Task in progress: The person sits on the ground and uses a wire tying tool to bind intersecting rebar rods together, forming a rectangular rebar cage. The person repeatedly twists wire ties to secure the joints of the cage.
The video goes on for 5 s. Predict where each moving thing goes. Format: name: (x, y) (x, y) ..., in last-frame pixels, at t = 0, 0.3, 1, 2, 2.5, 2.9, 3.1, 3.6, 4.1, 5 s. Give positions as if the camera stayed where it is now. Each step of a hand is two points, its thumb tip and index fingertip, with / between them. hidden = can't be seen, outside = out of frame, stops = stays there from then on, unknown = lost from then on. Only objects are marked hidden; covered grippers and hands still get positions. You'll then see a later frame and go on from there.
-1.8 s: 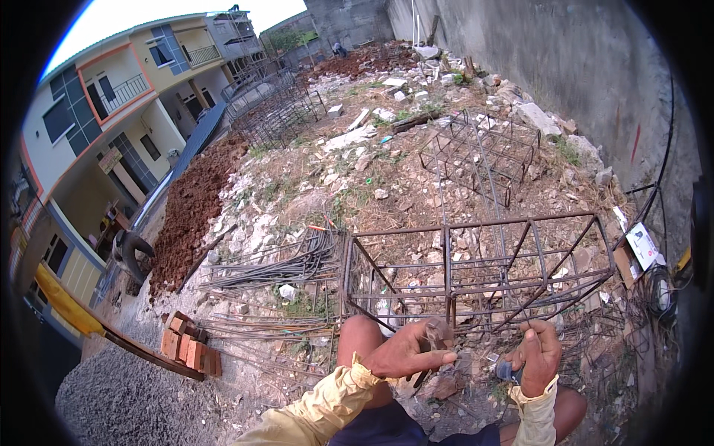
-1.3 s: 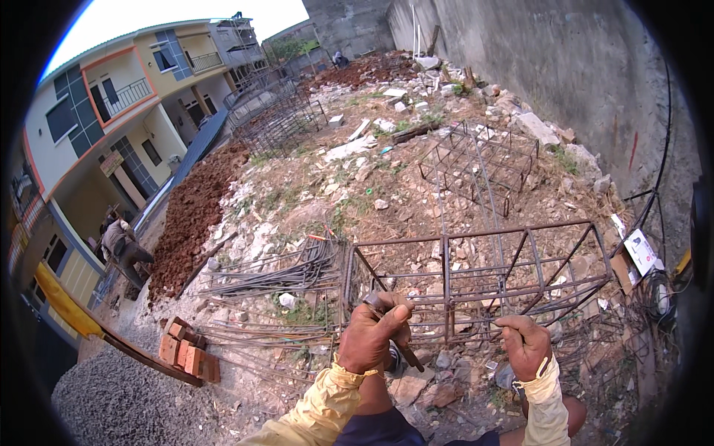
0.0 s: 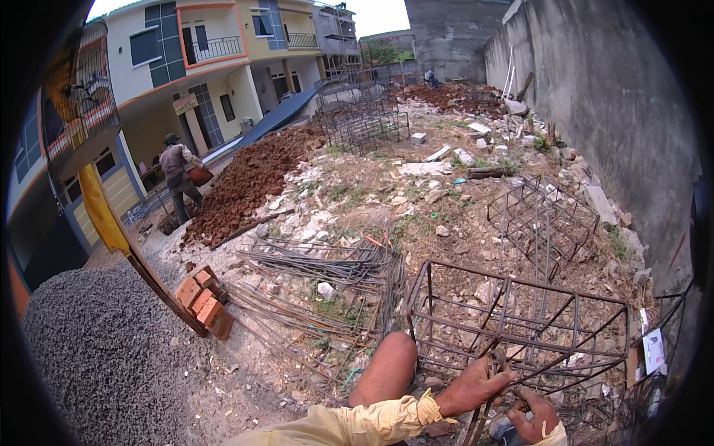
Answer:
metal tying pliers: (484, 396) (485, 396) (477, 396) (463, 373) (465, 371) (462, 368) (459, 368) (450, 388) (448, 397) (453, 418)
thin tie wire: (513, 386) (519, 383) (513, 392) (492, 379) (489, 378) (485, 371) (483, 366) (480, 366) (475, 371) (480, 378)
left hand: (513, 372)/(505, 374) (512, 379)/(506, 380) (505, 387)/(495, 381) (480, 375)/(463, 361) (478, 370)/(470, 361) (476, 370)/(468, 360) (473, 370)/(468, 361) (461, 357)/(462, 358) (464, 371)/(459, 370) (481, 390)/(482, 388)
right hand: (518, 408)/(523, 391) (522, 394)/(520, 385) (521, 406)/(521, 399) (496, 395)/(497, 390) (494, 389)/(495, 386) (487, 374)/(486, 375) (485, 372)/(485, 371) (484, 372)/(481, 367) (482, 375)/(483, 372) (485, 377)/(484, 374)

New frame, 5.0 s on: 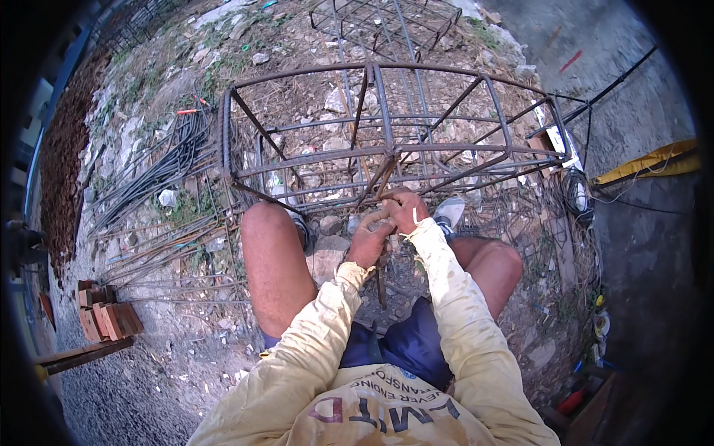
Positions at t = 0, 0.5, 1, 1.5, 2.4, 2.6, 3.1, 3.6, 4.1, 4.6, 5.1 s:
metal tying pliers: (378, 265) (372, 268) (350, 265) (389, 244) (370, 224) (373, 227) (371, 225) (367, 232) (374, 219) (379, 236) (371, 230)
thin tie wire: (382, 207) (376, 208) (363, 209) (385, 211) (366, 199) (372, 199) (367, 199) (368, 201) (374, 201) (375, 200) (368, 201)
left hand: (390, 221)/(389, 216) (391, 224)/(384, 218) (344, 208)/(343, 215) (372, 202)/(345, 189) (365, 184)/(344, 172) (367, 185)/(347, 172) (365, 183)/(347, 171) (371, 186)/(354, 179) stops
right hand: (385, 202)/(383, 198) (378, 210)/(379, 202) (374, 208)/(367, 214) (383, 263)/(382, 250) (367, 247)/(377, 224) (372, 254)/(370, 243) (376, 232)/(372, 247) (366, 242)/(378, 239) (369, 231)/(378, 234) (379, 248)/(374, 261) (373, 247)/(374, 252)

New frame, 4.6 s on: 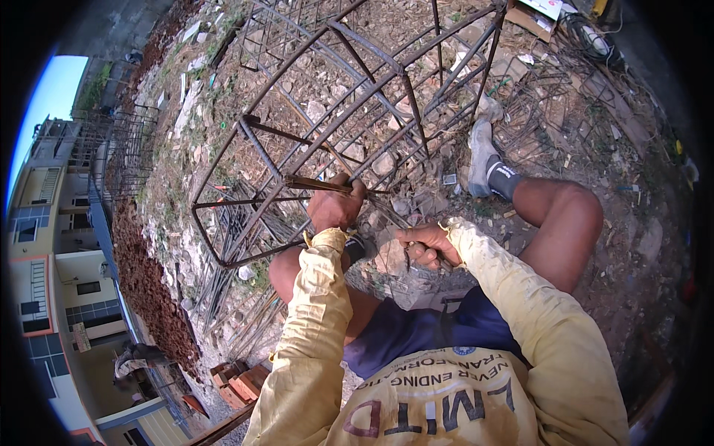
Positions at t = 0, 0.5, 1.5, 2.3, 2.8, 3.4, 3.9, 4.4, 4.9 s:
metal tying pliers: (396, 221) (399, 212) (397, 206) (395, 207) (398, 220) (393, 218) (394, 205) (407, 217) (401, 216)
right hand: (398, 233)/(406, 245) (407, 228)/(417, 229) (400, 228)/(409, 222) (393, 237)/(407, 234) (405, 244)/(419, 213) (399, 237)/(405, 230) (402, 229)/(418, 219) (403, 239)/(411, 246) (407, 237)/(419, 219)

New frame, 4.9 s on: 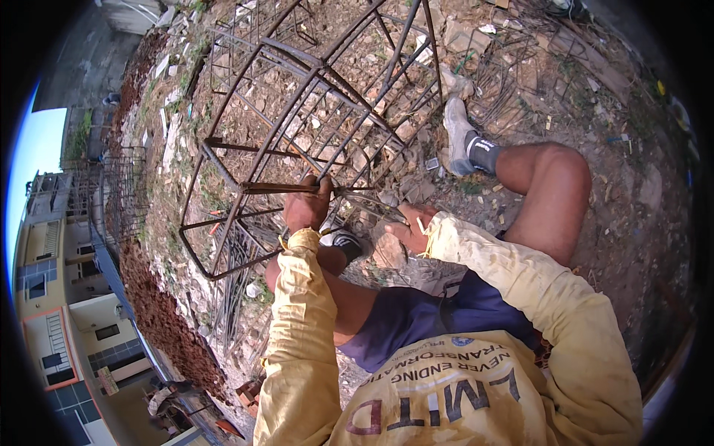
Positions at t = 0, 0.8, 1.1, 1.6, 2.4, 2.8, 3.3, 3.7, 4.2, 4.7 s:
metal tying pliers: (382, 210) (391, 210) (396, 206) (398, 215) (396, 201) (394, 197) (399, 218) (399, 215) (413, 216) (420, 218)
thin tie wire: (337, 192) (343, 199) (358, 195) (359, 202) (373, 206) (356, 203) (359, 202) (356, 195) (363, 210) (356, 215)
left hand: (328, 177)/(318, 184) (330, 213)/(334, 220) (364, 184)/(389, 184) (372, 190)/(394, 196) (396, 213)/(419, 216) (361, 215)/(375, 217) (364, 211)/(379, 210) (356, 193)/(372, 187) (365, 211)/(369, 219) (347, 215)/(358, 213)
right hand: (391, 230)/(402, 210) (392, 234)/(406, 239) (401, 221)/(413, 195) (405, 199)/(403, 237) (406, 224)/(409, 197) (411, 212)/(410, 181) (403, 199)/(413, 235) (406, 224)/(407, 229) (423, 228)/(418, 215) (445, 235)/(437, 230)

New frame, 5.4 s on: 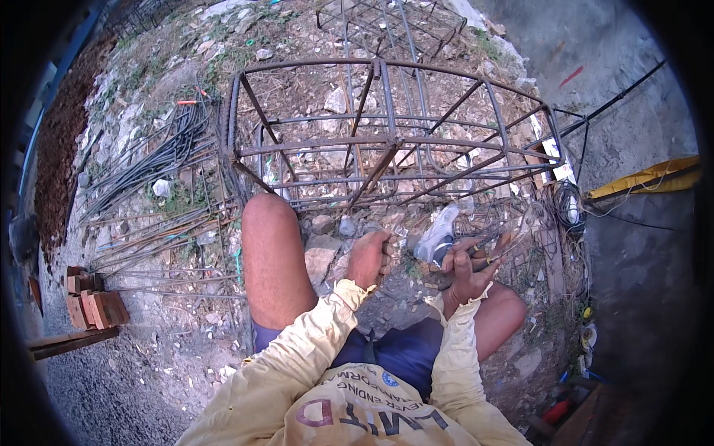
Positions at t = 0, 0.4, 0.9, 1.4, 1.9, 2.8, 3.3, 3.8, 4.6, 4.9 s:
metal tying pliers: (488, 249) (420, 262) (416, 222) (398, 201) (400, 192) (402, 188) (384, 215) (405, 220) (405, 202) (405, 202)
thin tie wire: (396, 236) (394, 225) (350, 155) (369, 172) (364, 190) (368, 191) (375, 191) (376, 196) (369, 201) (368, 198)
left hand: (387, 231)/(393, 242) (384, 205)/(394, 208) (352, 162)/(349, 163) (368, 153)/(363, 163) (358, 178)/(355, 173) (365, 191)/(364, 177) (370, 193)/(375, 181) (368, 192)/(376, 182) (366, 197)/(369, 178) (359, 191)/(362, 175)
right hand: (461, 251)/(489, 233) (399, 262)/(401, 258) (393, 227)/(393, 238) (376, 197)/(375, 198) (375, 192)/(375, 195) (383, 186)/(383, 192) (366, 224)/(376, 220) (382, 223)/(383, 219) (384, 208)/(384, 209) (378, 210)/(379, 210)

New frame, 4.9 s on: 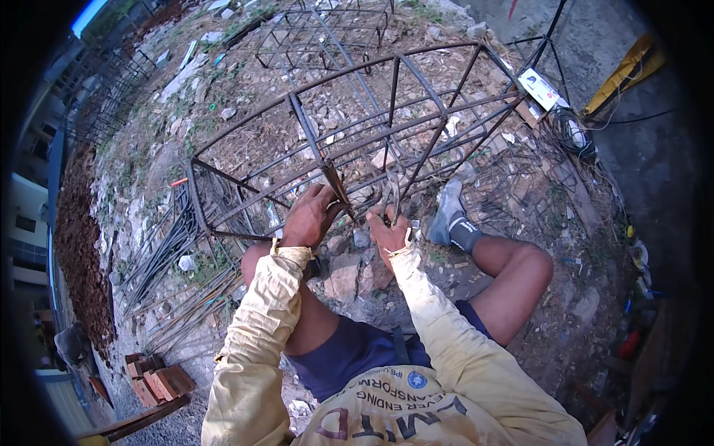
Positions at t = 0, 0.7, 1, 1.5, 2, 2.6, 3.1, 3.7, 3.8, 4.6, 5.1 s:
metal tying pliers: (392, 200) (386, 190) (382, 200) (385, 188) (385, 198) (453, 228) (405, 201) (425, 228) (442, 230) (393, 230) (373, 237)
thin tie wire: (354, 210) (343, 208) (342, 210) (339, 208) (341, 206) (334, 192) (337, 193) (337, 192) (333, 192) (351, 197) (350, 206)
left hand: (340, 207)/(338, 193) (324, 203)/(323, 198) (326, 194)/(324, 185) (318, 204)/(315, 199) (335, 194)/(335, 195) (329, 181)/(329, 179) (333, 189)/(334, 183) (333, 182)/(327, 174) (327, 178)/(324, 172) (347, 186)/(346, 186) (342, 206)/(335, 203)
right hand: (369, 217)/(371, 216) (367, 209)/(368, 209) (362, 218)/(363, 217) (367, 206)/(369, 205) (367, 215)/(368, 212) (437, 229)/(440, 231) (396, 208)/(403, 207) (415, 208)/(413, 206) (429, 223)/(424, 221) (377, 210)/(377, 207) (366, 209)/(362, 206)

